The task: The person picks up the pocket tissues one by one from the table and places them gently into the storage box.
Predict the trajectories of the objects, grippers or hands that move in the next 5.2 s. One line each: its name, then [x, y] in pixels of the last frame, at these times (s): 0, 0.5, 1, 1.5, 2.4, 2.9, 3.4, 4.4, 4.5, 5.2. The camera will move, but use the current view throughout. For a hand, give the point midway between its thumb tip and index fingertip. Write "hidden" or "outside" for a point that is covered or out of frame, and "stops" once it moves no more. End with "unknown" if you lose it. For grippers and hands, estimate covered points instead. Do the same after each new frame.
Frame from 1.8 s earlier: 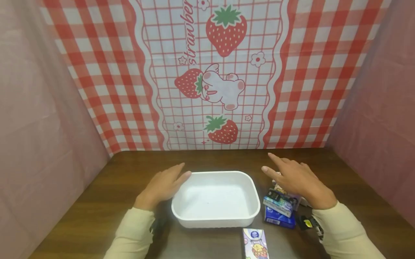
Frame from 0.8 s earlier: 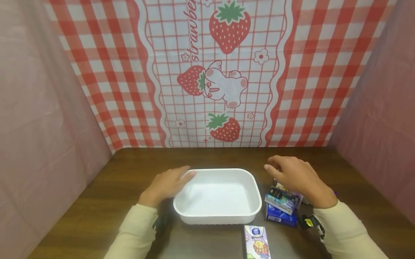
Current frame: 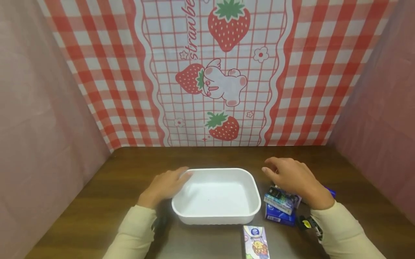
right hand: [266, 167] [268, 170] [268, 172] [272, 173] [277, 175] [279, 173] [282, 173] [286, 174] [286, 175] [283, 178]

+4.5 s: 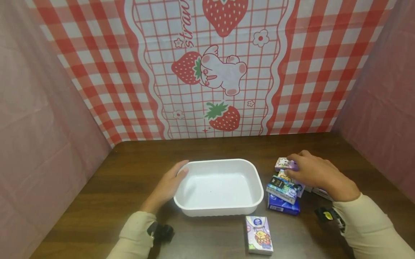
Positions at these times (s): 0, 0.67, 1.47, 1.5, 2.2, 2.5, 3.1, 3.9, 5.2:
lavender tissue pack with yellow cartoon: [290, 181] [290, 181] [290, 181] [290, 181] [291, 181] [291, 181] [288, 178] [282, 170] [282, 170]
right hand: [288, 166] [286, 170] [284, 170] [284, 170] [281, 174] [283, 174] [284, 169] [283, 163] [282, 162]

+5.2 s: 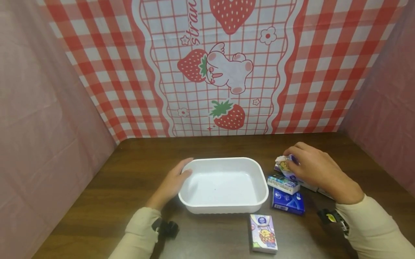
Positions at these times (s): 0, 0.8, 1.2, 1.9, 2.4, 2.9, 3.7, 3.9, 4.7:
lavender tissue pack with yellow cartoon: [287, 169] [284, 163] [283, 162] [281, 160] [278, 159] [273, 160] [264, 159] [261, 158] [246, 167]
right hand: [288, 161] [286, 158] [285, 156] [284, 154] [282, 153] [279, 154] [269, 153] [265, 154] [249, 163]

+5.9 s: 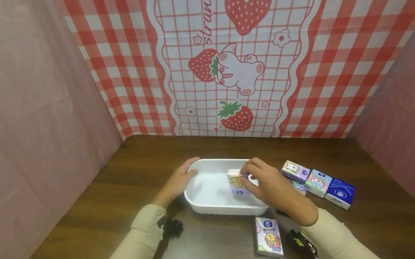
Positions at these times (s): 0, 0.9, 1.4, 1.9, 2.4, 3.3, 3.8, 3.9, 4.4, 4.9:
right hand: [245, 178] [241, 183] [242, 183] [244, 180] [246, 179] [246, 179] [245, 180] [245, 180] [248, 178] [254, 172]

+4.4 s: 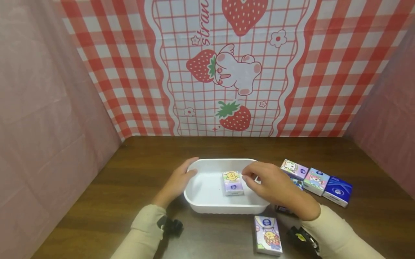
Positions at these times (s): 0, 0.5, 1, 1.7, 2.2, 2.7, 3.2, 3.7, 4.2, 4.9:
right hand: [247, 177] [252, 172] [259, 166] [267, 162] [274, 163] [277, 164] [277, 165] [278, 167] [278, 169] [283, 168]

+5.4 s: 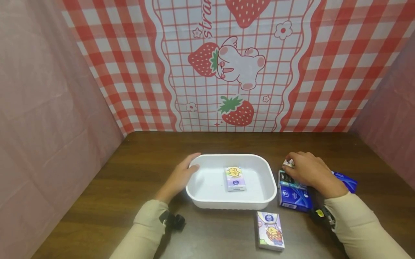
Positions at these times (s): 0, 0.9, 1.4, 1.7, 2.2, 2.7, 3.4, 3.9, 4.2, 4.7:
purple tissue pack with white cartoon: [294, 165] [294, 163] [292, 164] [292, 164] [291, 163] [290, 160] [288, 155] stops
right hand: [287, 164] [288, 163] [287, 162] [286, 162] [285, 161] [285, 160] [287, 151] stops

